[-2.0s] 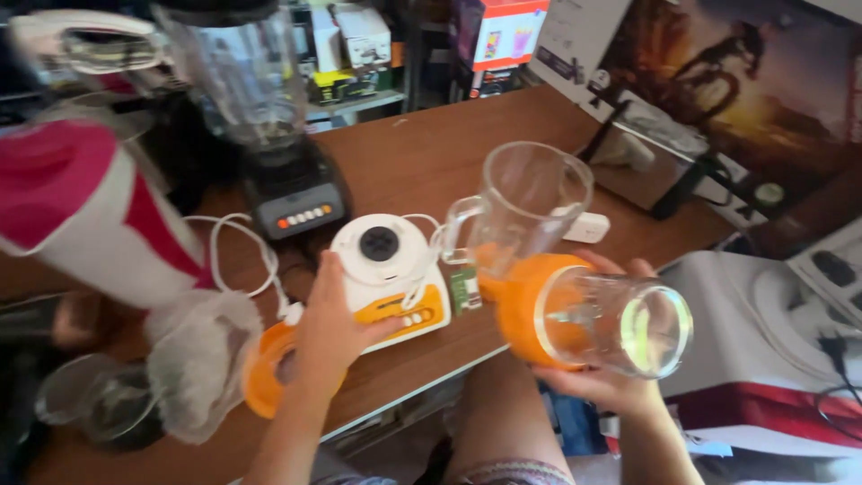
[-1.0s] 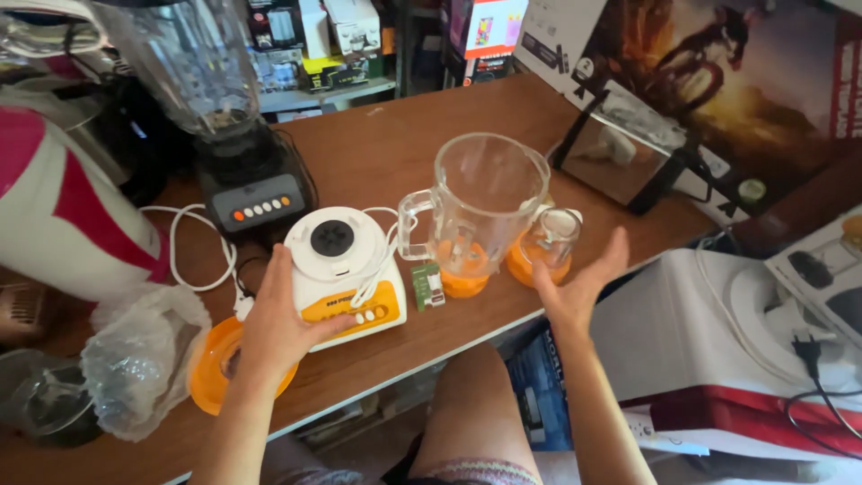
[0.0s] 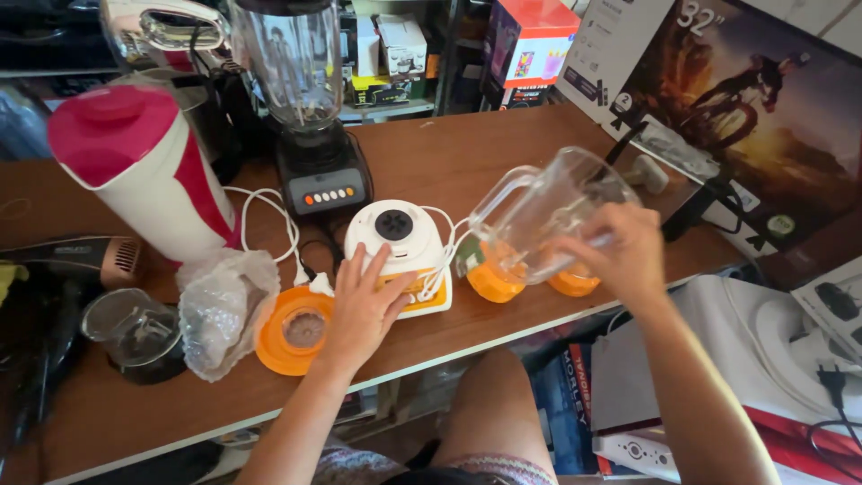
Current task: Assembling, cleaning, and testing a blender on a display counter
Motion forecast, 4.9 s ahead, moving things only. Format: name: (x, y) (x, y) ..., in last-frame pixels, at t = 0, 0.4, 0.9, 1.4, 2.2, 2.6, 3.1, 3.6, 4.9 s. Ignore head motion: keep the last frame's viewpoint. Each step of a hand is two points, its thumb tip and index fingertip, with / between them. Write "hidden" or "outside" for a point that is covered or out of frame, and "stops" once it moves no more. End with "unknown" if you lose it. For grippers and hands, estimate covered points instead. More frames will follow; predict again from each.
glass blender jar with orange collar: (550, 222) (593, 145) (427, 145) (407, 148) (401, 143) (401, 145) (398, 148) (393, 147) (386, 137)
left hand: (413, 297)/(417, 277) (410, 296)/(421, 282) (412, 293)/(419, 279) (410, 294)/(418, 280) (409, 292)/(417, 276) (409, 290)/(404, 266) (420, 291)/(348, 230) (417, 292)/(344, 234) (418, 296)/(340, 229)
right hand: (548, 249)/(577, 241) (631, 159)/(680, 164) (422, 155)/(461, 143) (378, 164)/(421, 154) (399, 163)/(440, 143) (393, 163)/(434, 140) (384, 165)/(439, 144) (346, 146)/(402, 148) (348, 120)/(411, 138)

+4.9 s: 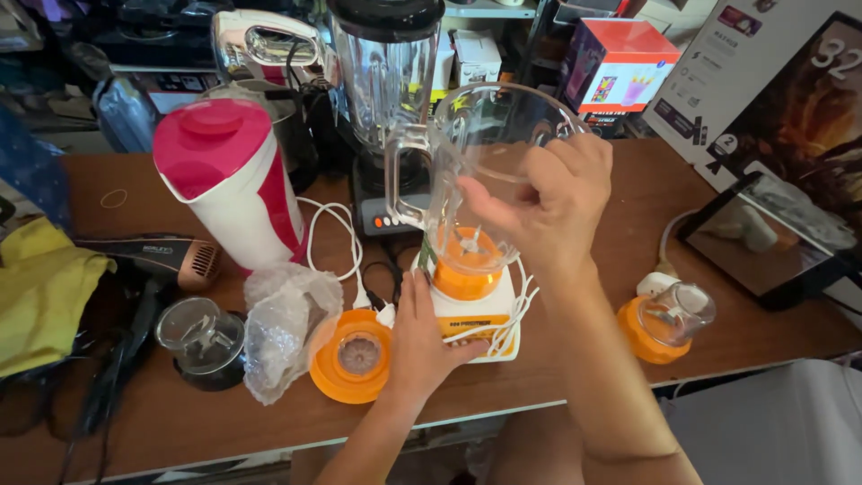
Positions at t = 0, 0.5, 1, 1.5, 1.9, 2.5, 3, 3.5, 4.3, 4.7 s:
small clear grinder cup with orange base: (665, 321) (665, 321) (665, 321) (665, 321) (665, 321) (665, 321) (665, 321) (665, 321) (593, 275) (576, 262)
white blender power cord with plug: (513, 323) (513, 323) (513, 323) (513, 323) (513, 323) (513, 323) (513, 323) (516, 326) (536, 327) (583, 337)
left hand: (490, 351)/(416, 267) (488, 354)/(419, 270) (492, 353)/(420, 272) (491, 355)/(420, 272) (494, 351)/(425, 275) (497, 352)/(431, 273) (485, 355)/(430, 274) (429, 343)/(428, 323) (466, 325)/(475, 316) (570, 386)/(590, 369)
right hand: (462, 176)/(529, 201) (467, 188)/(515, 192) (484, 192)/(551, 201) (479, 199)/(528, 186) (630, 366)/(629, 340) (592, 458)/(582, 457) (588, 465)/(579, 461) (670, 377)/(737, 363) (556, 275)/(611, 244) (624, 332)/(643, 304)

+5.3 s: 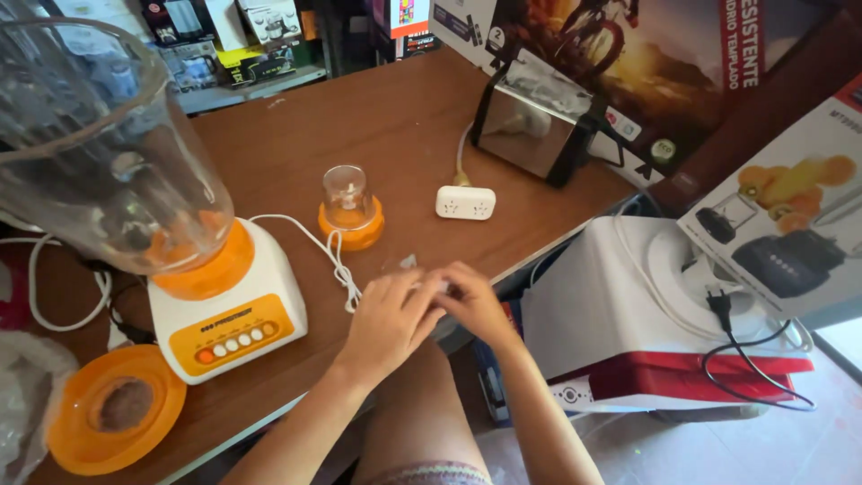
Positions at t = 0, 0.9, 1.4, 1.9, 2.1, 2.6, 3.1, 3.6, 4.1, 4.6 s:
white blender power cord with plug: (345, 280) (367, 251) (363, 250) (365, 251) (367, 249) (369, 248) (374, 246) (376, 244) (364, 249) (371, 265)
white power strip: (465, 202) (450, 199) (448, 202) (445, 204) (444, 203) (443, 204) (442, 203) (443, 202) (446, 207) (448, 224)
left hand: (444, 304)/(436, 274) (443, 216)/(453, 236) (437, 216)/(449, 238) (439, 219)/(449, 239) (439, 217)/(449, 240) (441, 217)/(449, 240) (445, 216)/(453, 239) (446, 216)/(455, 238) (454, 237)/(430, 210) (210, 368)/(152, 330)
right hand: (424, 297)/(427, 277) (460, 194)/(453, 178) (458, 196)/(453, 180) (444, 185)/(450, 194) (441, 184)/(448, 198) (440, 181)/(453, 202) (439, 183)/(449, 203) (442, 185)/(448, 200) (440, 188)/(443, 181) (281, 336)/(292, 274)

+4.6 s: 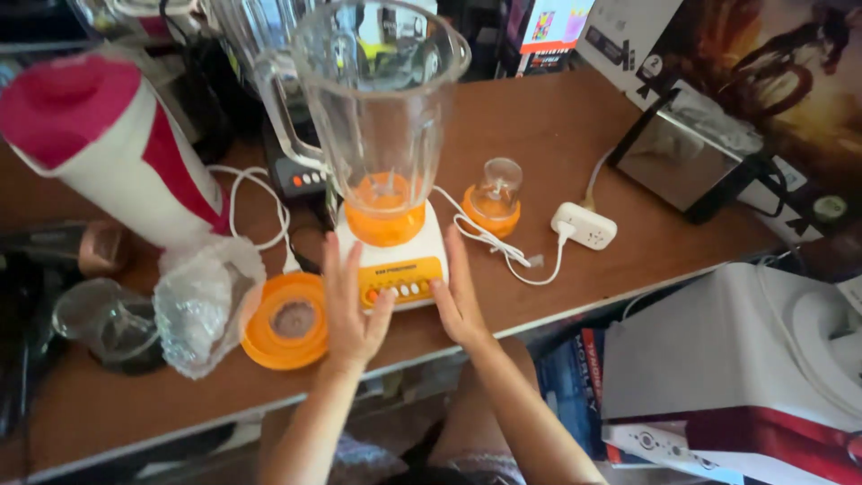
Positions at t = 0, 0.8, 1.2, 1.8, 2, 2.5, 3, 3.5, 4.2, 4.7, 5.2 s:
left hand: (388, 289)/(357, 246) (370, 286)/(352, 246) (365, 285)/(352, 245) (364, 284)/(352, 245) (365, 285)/(352, 245) (364, 285)/(351, 245) (361, 286)/(350, 247) (382, 291)/(348, 246) (382, 286)/(348, 245) (371, 287)/(348, 246) (365, 287)/(347, 246)
right hand: (437, 280)/(455, 231) (424, 281)/(440, 231) (423, 281)/(438, 231) (421, 281)/(436, 232) (421, 281)/(435, 232) (420, 280)/(435, 233) (420, 281)/(435, 233) (410, 290)/(434, 232) (413, 285)/(434, 232) (419, 281)/(434, 232) (412, 288)/(433, 232)

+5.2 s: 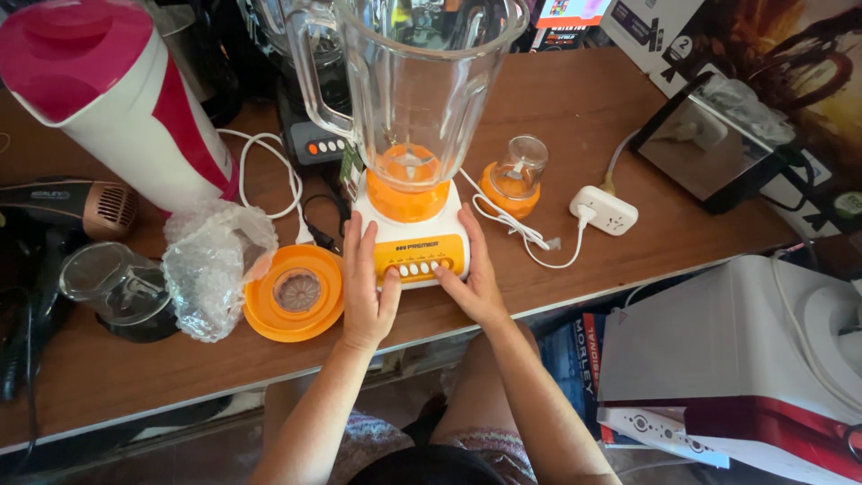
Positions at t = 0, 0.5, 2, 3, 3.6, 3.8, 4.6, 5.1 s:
white blender power cord with plug: (521, 229) (521, 229) (521, 229) (508, 220) (507, 233) (512, 230) (489, 248) (467, 237)
left hand: (389, 266)/(374, 223) (394, 267)/(375, 223) (409, 275)/(381, 233) (588, 213)/(579, 231) (586, 243)/(570, 255) (573, 280)/(556, 271) (437, 348)/(456, 329) (353, 327)/(341, 306)
right hand: (437, 270)/(462, 212) (448, 264)/(463, 213) (609, 212)/(628, 185) (587, 224)/(587, 199) (602, 212)/(597, 187) (602, 218)/(606, 184) (562, 224)/(587, 188) (440, 119)/(479, 9)

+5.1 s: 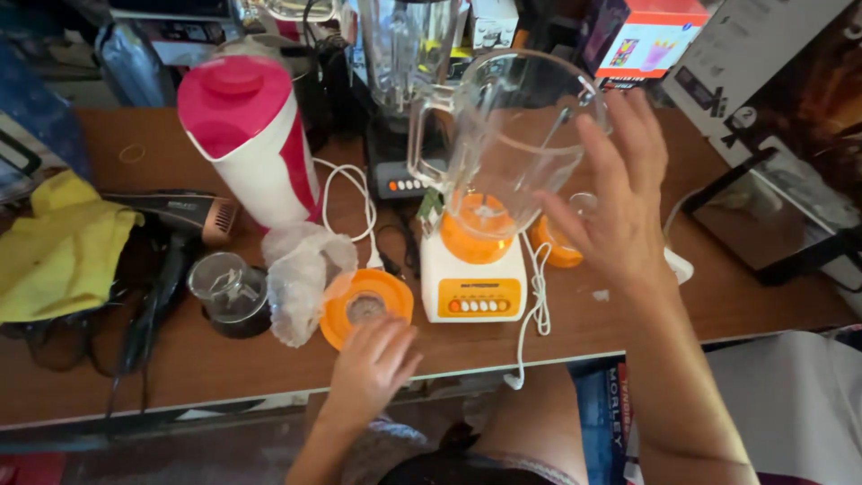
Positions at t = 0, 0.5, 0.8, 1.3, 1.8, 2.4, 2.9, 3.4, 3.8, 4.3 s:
orange blender lid with clear center cap: (366, 310) (370, 314) (394, 309) (461, 313) (498, 298) (516, 309) (511, 368) (491, 308) (469, 319) (478, 367)
yellow cleaning cloth: (65, 249) (65, 249) (65, 249) (65, 249) (43, 248) (240, 331) (489, 436) (478, 394) (581, 358) (548, 373)
left hand: (421, 352)/(414, 333) (378, 351)/(373, 330) (333, 314)/(360, 287) (166, 260)/(126, 238) (95, 244)/(65, 251) (198, 388)/(234, 357) (493, 392)/(478, 359) (477, 348)/(462, 337) (439, 347)/(447, 326) (505, 411)/(492, 372)
right hand: (538, 196)/(589, 125) (501, 317)/(520, 285) (477, 337)/(492, 269) (500, 337)/(490, 301) (536, 328)/(525, 293) (567, 339)/(561, 293) (585, 396)/(582, 331) (494, 406)/(502, 366) (598, 359)/(593, 346) (542, 441)/(524, 391)

